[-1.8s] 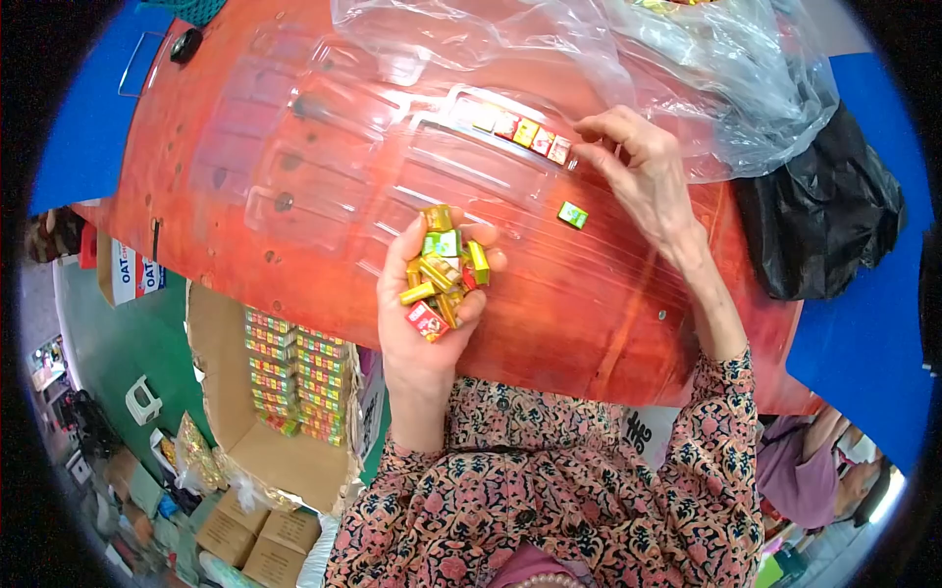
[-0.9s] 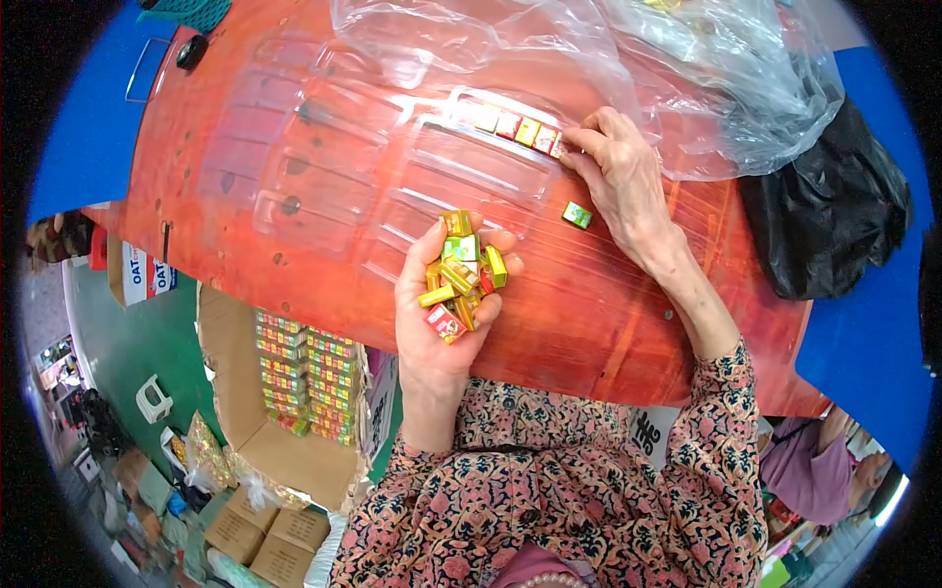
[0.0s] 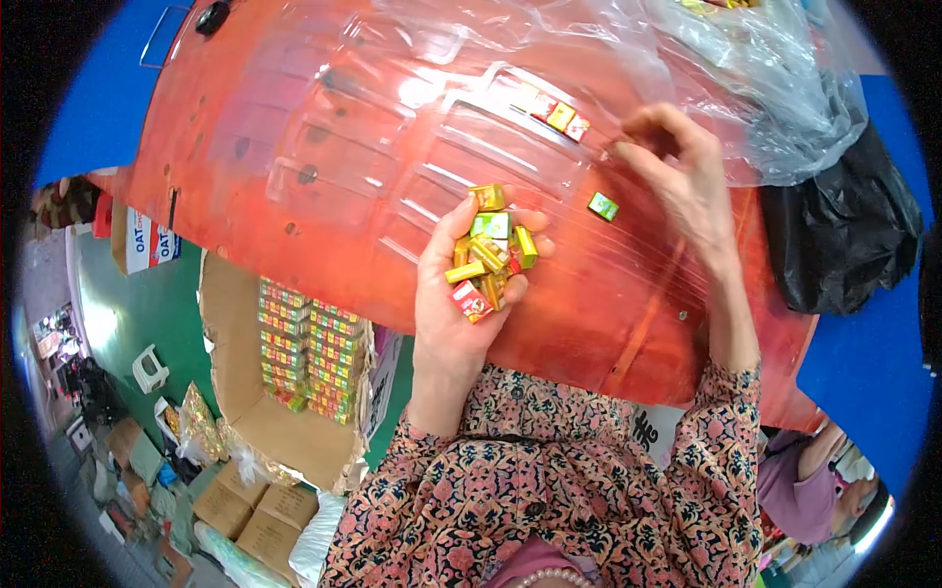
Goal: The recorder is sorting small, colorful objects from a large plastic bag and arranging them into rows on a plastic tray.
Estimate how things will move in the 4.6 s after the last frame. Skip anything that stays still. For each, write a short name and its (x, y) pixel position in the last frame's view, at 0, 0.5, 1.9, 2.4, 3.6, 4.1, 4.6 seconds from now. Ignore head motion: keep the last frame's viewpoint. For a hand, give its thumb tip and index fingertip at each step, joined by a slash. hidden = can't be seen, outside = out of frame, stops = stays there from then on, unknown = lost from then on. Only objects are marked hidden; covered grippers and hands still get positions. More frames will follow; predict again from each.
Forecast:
small green box: (602, 206) (602, 206) (602, 206) (602, 206) (615, 158) (595, 142) (590, 140)
small yellow box: hidden hidden (627, 154) (592, 138) (578, 131) stops
small yellow box: (487, 197) (507, 192) (504, 214) (495, 211) (504, 212) (498, 210) (509, 212)
small green box: (490, 225) (509, 220) (505, 240) (498, 237) (507, 237) (499, 235) (508, 238)
left hand: (456, 204)/(507, 190) (474, 195)/(521, 188) (472, 220)/(512, 213) (467, 216)/(507, 209) (477, 216)/(517, 207) (469, 214)/(511, 207) (478, 215)/(521, 208)
right hand: (628, 144)/(631, 133) (617, 209)/(620, 185) (627, 149)/(626, 139) (608, 133)/(612, 128) (627, 169)/(613, 140) (608, 142)/(601, 124) (639, 149)/(641, 135)

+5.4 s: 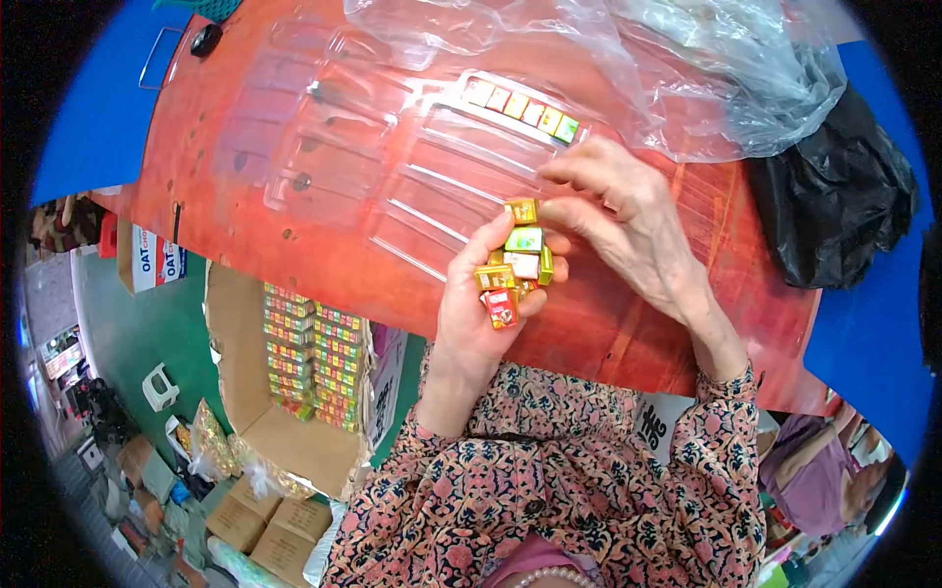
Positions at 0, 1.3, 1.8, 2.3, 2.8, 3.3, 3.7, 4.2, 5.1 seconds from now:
handful of small colorful boxes: (514, 269) (540, 280) (536, 279) (538, 280) (541, 280) (485, 300) (421, 276) (422, 261) (425, 272)
small red box: (613, 201) (613, 201) (613, 201) (613, 201) (615, 195) (562, 175) (538, 166) (509, 157) (509, 157)
small yellow box: (521, 210) (577, 135) (573, 134) stops
small green box: (524, 240) (554, 248) (550, 248) (553, 248) (552, 245) (490, 264) (409, 236) (433, 234) (418, 236)
left hand: (493, 213)/(531, 211) (533, 229)/(569, 227) (526, 226)/(565, 226) (528, 227)/(568, 227) (527, 227)/(575, 224) (459, 249)/(510, 236) (378, 240)/(424, 206) (403, 232)/(443, 205) (392, 234)/(425, 208)
right hand: (558, 206)/(555, 177) (590, 113)/(598, 113) (586, 129)/(597, 124) (586, 139)/(590, 130) (618, 200)/(622, 181) (564, 182)/(574, 156) (516, 155)/(527, 143) (457, 324)/(428, 295) (500, 130)/(503, 120)

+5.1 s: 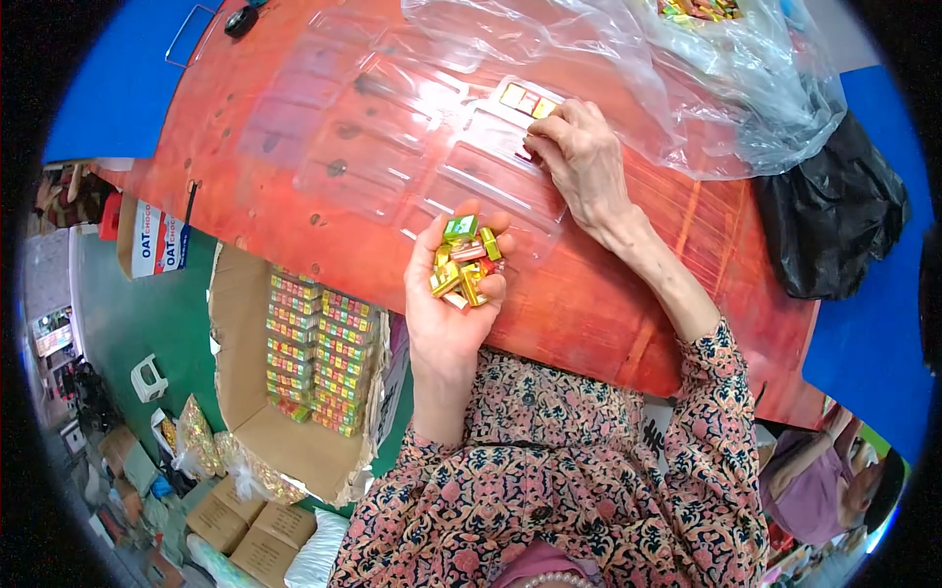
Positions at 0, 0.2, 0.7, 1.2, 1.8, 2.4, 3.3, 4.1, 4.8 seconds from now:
handful of small colorful boxes: (464, 263) (456, 261) (462, 259) (462, 258) (471, 255) (460, 256) (448, 220) (447, 227) (460, 233)
small yellow box: (604, 143) (604, 143) (605, 142) (603, 143) (606, 144) (516, 97) (515, 100) (510, 99) (507, 106)
small green box: (459, 228) (451, 227) (459, 225) (459, 223) (467, 220) (457, 223) (447, 186) (446, 195) (457, 199)
left hand: (434, 223)/(469, 201) (428, 222)/(462, 200) (433, 220)/(465, 199) (432, 217)/(467, 198) (441, 214)/(476, 197) (430, 216)/(464, 197) (419, 179)/(456, 159) (419, 187)/(452, 170) (427, 193)/(463, 175)
right hand: (540, 136)/(544, 127) (603, 102)/(605, 92) (610, 148)/(611, 128) (606, 156)/(610, 135) (608, 151)/(618, 134) (569, 110)/(535, 84) (541, 111)/(525, 99) (510, 91)/(518, 82) (513, 93)/(526, 88)

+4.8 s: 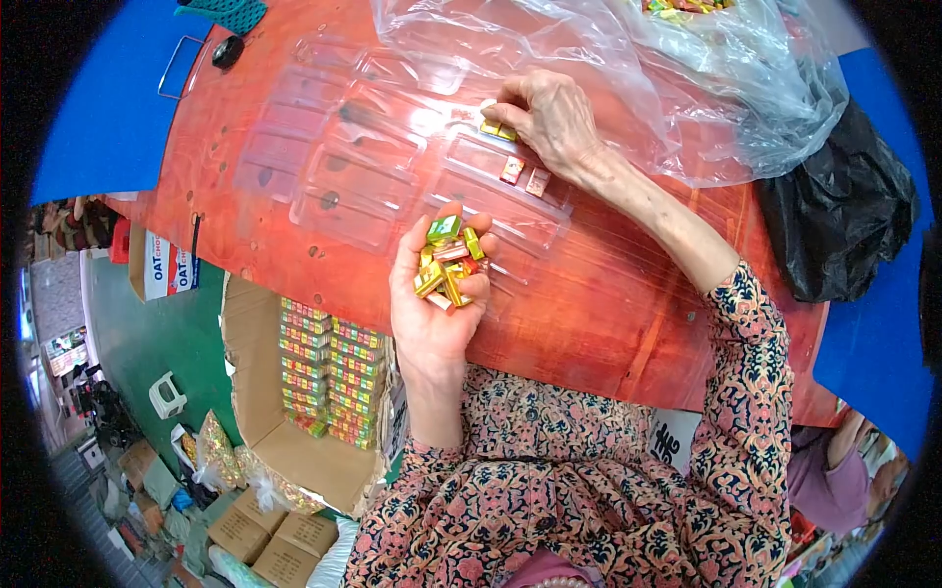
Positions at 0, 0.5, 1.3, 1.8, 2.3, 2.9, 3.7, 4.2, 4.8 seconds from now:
handful of small colorful boxes: (449, 262) (440, 268) (470, 285) (532, 326) (514, 341) (455, 365) (445, 341) (471, 322) (489, 325)
small green box: (445, 228) (434, 234) (468, 248) (549, 288) (607, 233) (568, 187) (547, 165) (519, 301) hidden
small pink box: hidden (441, 258) (472, 275) (542, 314) (519, 329) (457, 355) (446, 333) (477, 308) (512, 201)
left hand: (414, 224)/(448, 204) (407, 231)/(441, 208) (439, 243)/(478, 223) (520, 267)/(540, 266) (494, 292)/(534, 280) (425, 322)/(458, 312) (406, 304)/(446, 281) (426, 277)/(480, 253) (459, 277)/(509, 266)
right hand: (496, 110)/(510, 103) (611, 153)/(613, 141) (592, 192)/(589, 174) (556, 294)/(551, 268) (606, 245)/(604, 225) (575, 185)/(572, 167) (558, 156)/(549, 146) (502, 315)/(491, 305) (530, 205)/(522, 199)

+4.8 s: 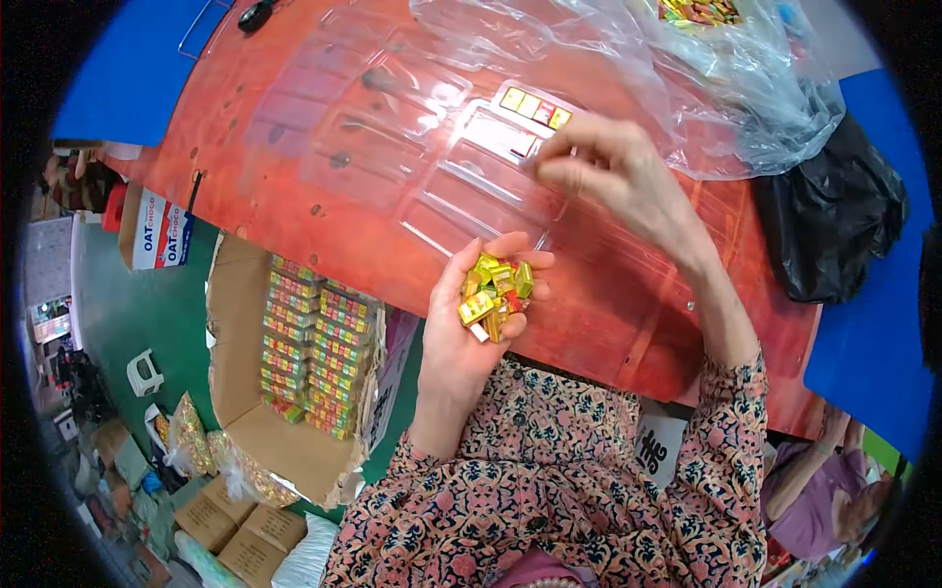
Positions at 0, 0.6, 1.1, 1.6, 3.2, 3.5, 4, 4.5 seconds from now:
handful of small colorful boxes: (495, 294) (472, 277) (493, 271) (503, 274) (461, 254) (466, 245) (449, 244) (445, 245)
small pink box: (531, 166) (511, 130) (512, 254) (523, 254) (479, 214) (477, 210) (455, 212) (452, 212)
small yellow box: hidden hidden (489, 237) (497, 228) (509, 144) stops
small red box: (512, 303) (487, 283) (503, 280) (518, 278) (485, 241) (481, 196) (476, 134) (477, 138)
small yellow-green box: (523, 279) (506, 257) (531, 267) (537, 263) hidden (501, 215) (480, 212) (476, 212)
left hand: (468, 241)/(520, 235) (426, 221)/(499, 198) (452, 213)/(525, 204) (463, 211)/(529, 209) (420, 212)/(473, 180) (422, 208)/(470, 177) (407, 210)/(444, 179) unknown
right hand: (549, 171)/(541, 167) (516, 122)/(505, 120) (512, 239)/(504, 233) (515, 204)/(517, 201) (511, 242)/(500, 218) (522, 125)/(525, 114) (495, 122)/(489, 113) (500, 132)/(497, 126)

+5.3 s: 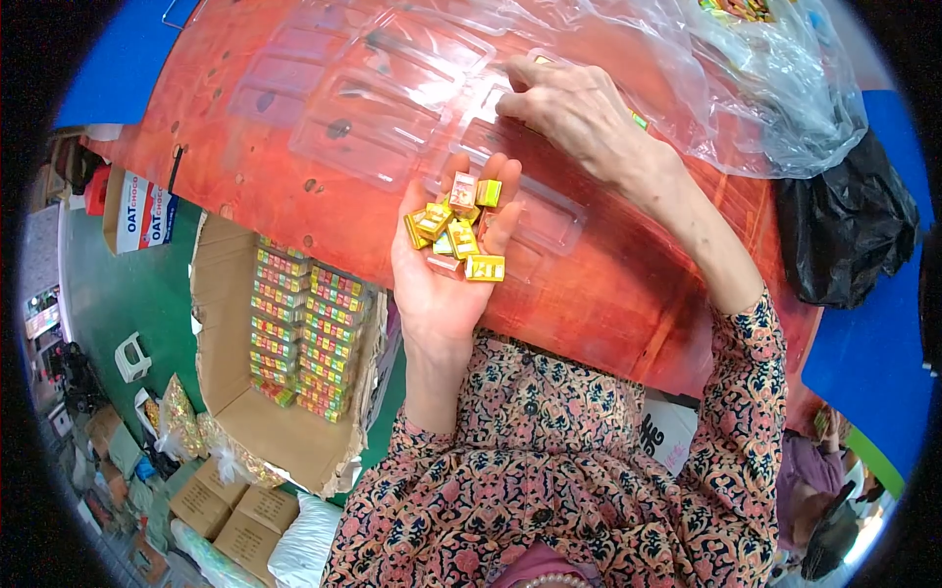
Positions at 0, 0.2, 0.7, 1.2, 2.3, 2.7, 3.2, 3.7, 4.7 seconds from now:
handful of small colorful boxes: (455, 228) (453, 225) (452, 205) (453, 205) (481, 202) (483, 201) (506, 230) (534, 231) (515, 247)
small green box: hidden hidden (623, 147) (595, 160) (603, 149) stops
small pink box: (464, 191) (462, 188) (458, 167) (458, 168) (493, 174) (500, 166) (527, 197) (559, 195) hidden
small yellow box: (484, 268) (482, 265) (480, 247) (481, 247) (527, 254) (599, 197) (591, 259) hidden hidden
small yellow-green box: (489, 193) (486, 190) (481, 168) (481, 170) (516, 166) (525, 161) (555, 200) (588, 197) (549, 224)
left hand: (408, 189)/(453, 156) (410, 185)/(452, 153) (407, 165)/(450, 130) (409, 167)/(450, 127) (427, 174)/(481, 144) (431, 165)/(490, 130) (443, 182)/(525, 148) (489, 184)/(561, 151) (482, 204)/(526, 179)
right hand: (527, 113)/(519, 102) (540, 90)/(532, 74) (623, 147)/(621, 123) (598, 149)/(601, 135) (532, 264)/(549, 247) (616, 177)/(591, 176) (572, 209)/(550, 229) (590, 217)/(582, 242) (575, 243)/(573, 225)

